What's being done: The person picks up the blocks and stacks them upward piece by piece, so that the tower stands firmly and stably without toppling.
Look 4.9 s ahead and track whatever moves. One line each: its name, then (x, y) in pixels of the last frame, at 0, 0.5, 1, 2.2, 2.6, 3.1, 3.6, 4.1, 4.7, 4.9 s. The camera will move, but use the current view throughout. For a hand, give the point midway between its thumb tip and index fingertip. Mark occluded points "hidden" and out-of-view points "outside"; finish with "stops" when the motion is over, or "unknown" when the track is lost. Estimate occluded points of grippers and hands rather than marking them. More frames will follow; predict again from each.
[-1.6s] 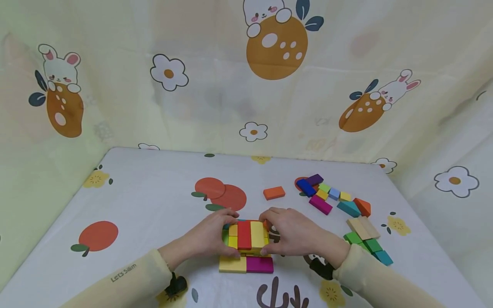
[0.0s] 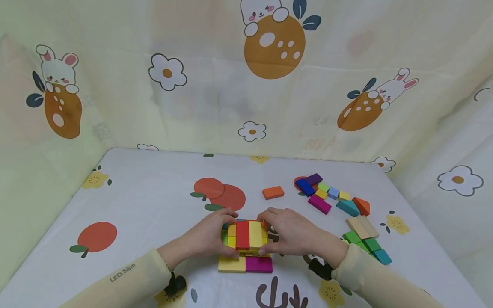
orange rectangular block: (273, 192) (273, 192) (273, 192) (262, 199) (248, 219) stops
right hand: (265, 233) (265, 234) (267, 226) (278, 203) (266, 221) (266, 222) (266, 223) (266, 221) (328, 205) (329, 212)

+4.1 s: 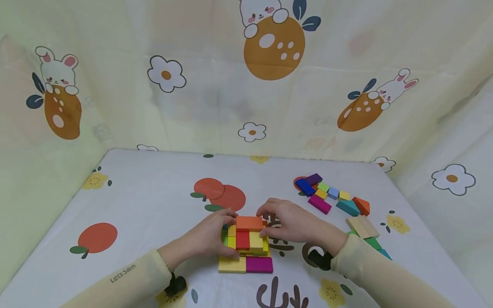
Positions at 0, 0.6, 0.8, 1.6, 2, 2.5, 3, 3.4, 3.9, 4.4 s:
magenta rectangular block: (320, 204) (319, 204) (318, 204) (292, 212) (256, 237) (250, 236) stops
right hand: (266, 222) (328, 205) (329, 212) (305, 219) (274, 236) (269, 239) (268, 235) (263, 229) stops

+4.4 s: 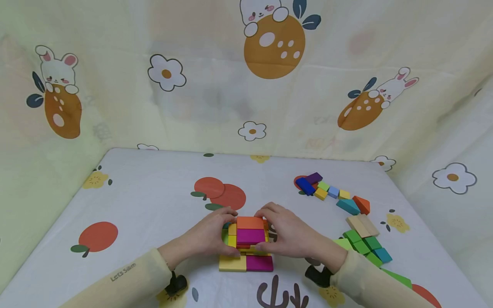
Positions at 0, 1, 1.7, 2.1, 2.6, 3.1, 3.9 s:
right hand: (262, 230) (262, 232) (261, 231) (261, 231) (261, 231) (263, 227) (312, 197)

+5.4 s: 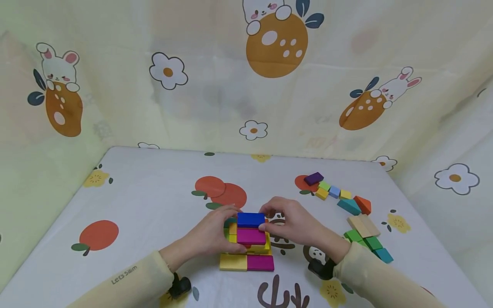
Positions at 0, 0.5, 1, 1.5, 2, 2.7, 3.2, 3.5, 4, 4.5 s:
dark purple rectangular block: (313, 179) (313, 179) (313, 179) (314, 179) (299, 184) (284, 217) (284, 208) (266, 221) (252, 234) (251, 233)
right hand: (267, 220) (268, 221) (270, 215) (322, 175) (311, 183) (300, 219) (299, 211) (285, 221) (272, 234) (271, 234)

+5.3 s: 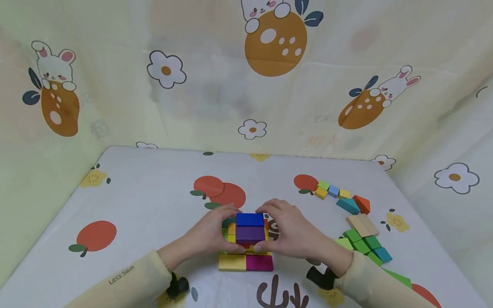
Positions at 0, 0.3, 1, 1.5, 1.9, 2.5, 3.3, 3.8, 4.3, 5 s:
light green rectangular block: (343, 244) (343, 244) (343, 244) (343, 244) (343, 244) (339, 245) (306, 214) (251, 214) stops
right hand: (262, 227) (262, 226) (262, 226) (266, 222) (335, 201) (351, 243) (320, 221) (270, 215) (270, 213) (346, 261)

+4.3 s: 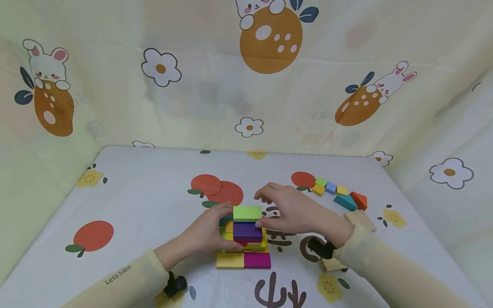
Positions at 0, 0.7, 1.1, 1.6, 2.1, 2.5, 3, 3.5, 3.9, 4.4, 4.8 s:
striped natural wood block: (333, 264) (335, 262) (336, 262) (311, 242) (258, 226) (249, 227) stops
right hand: (267, 211) (343, 258) (346, 262) (325, 243) (278, 227) (270, 228) (269, 228) (260, 219) (260, 221) (292, 203) (359, 208)

